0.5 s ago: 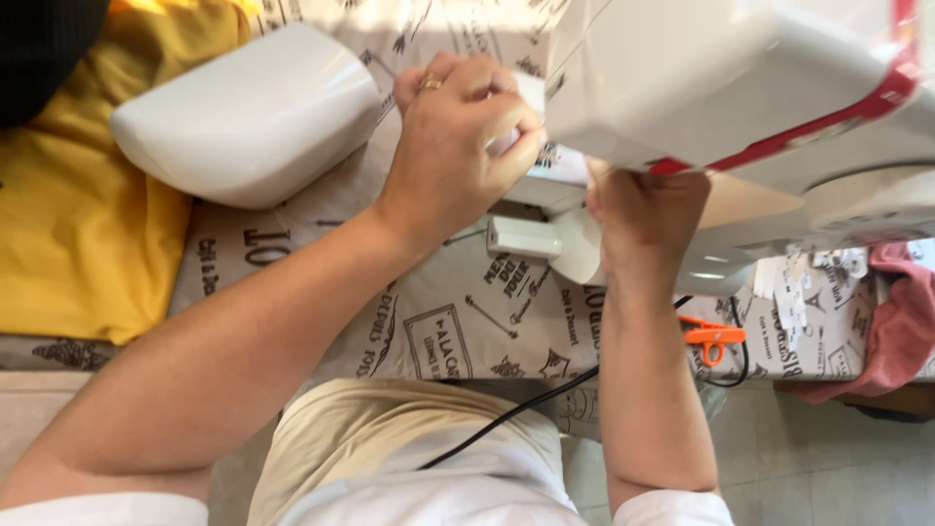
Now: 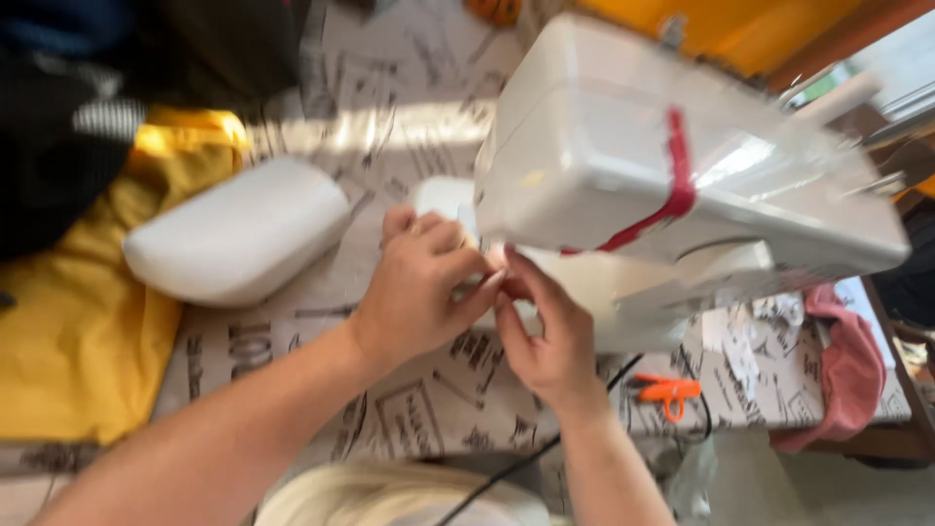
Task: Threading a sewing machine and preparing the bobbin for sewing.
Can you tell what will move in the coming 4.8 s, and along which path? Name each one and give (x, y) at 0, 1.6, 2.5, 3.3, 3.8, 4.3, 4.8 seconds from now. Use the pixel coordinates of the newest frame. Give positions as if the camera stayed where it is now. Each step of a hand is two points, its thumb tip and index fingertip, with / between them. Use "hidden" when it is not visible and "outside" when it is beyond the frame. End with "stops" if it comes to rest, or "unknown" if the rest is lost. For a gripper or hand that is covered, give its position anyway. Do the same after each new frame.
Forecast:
left hand: (497, 282)/(478, 280) (483, 266)/(482, 272) (484, 250)/(456, 273) (471, 241)/(472, 246) (467, 241)/(464, 258) stops
right hand: (504, 297)/(511, 255) outside (514, 269)/(509, 269) (507, 254)/(517, 280) (508, 260)/(514, 275) (509, 263)/(517, 282) (510, 261)/(517, 285)

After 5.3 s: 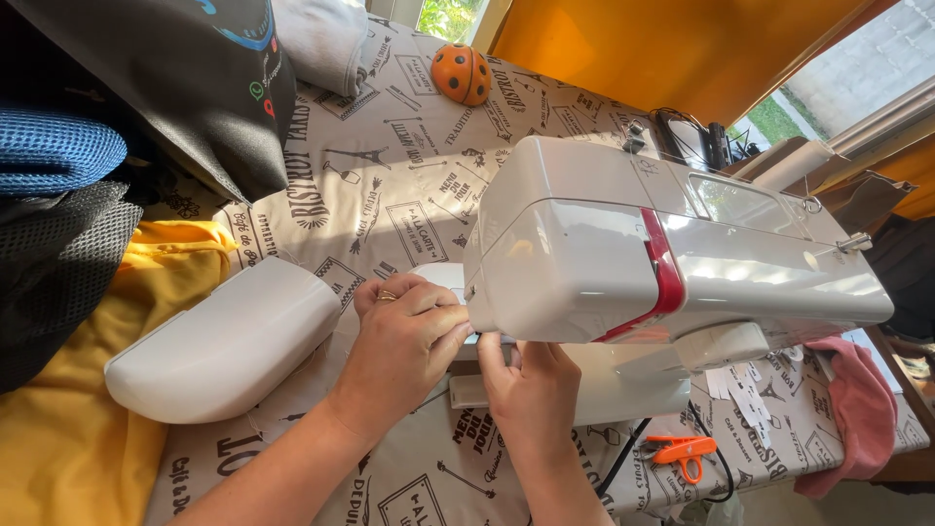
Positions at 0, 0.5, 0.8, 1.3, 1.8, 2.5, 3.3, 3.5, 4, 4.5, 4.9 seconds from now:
left hand: (459, 321)/(456, 337) (453, 310)/(458, 327) (436, 310)/(440, 339) (455, 311)/(441, 334) (452, 333)/(444, 351) (462, 329)/(449, 339) (465, 356)/(458, 359) (473, 377)/(476, 368) (477, 396)/(464, 415) (466, 439)/(461, 432) (424, 333)/(428, 337)
right hand: (509, 336)/(515, 359) (514, 343)/(524, 371) (505, 338)/(535, 375) (504, 338)/(528, 372) (505, 351)/(503, 340) (498, 325)/(512, 343) (506, 341)/(501, 349) (502, 341)/(510, 360) (506, 338)/(517, 364) (508, 371)/(486, 348) (509, 374)/(483, 337)

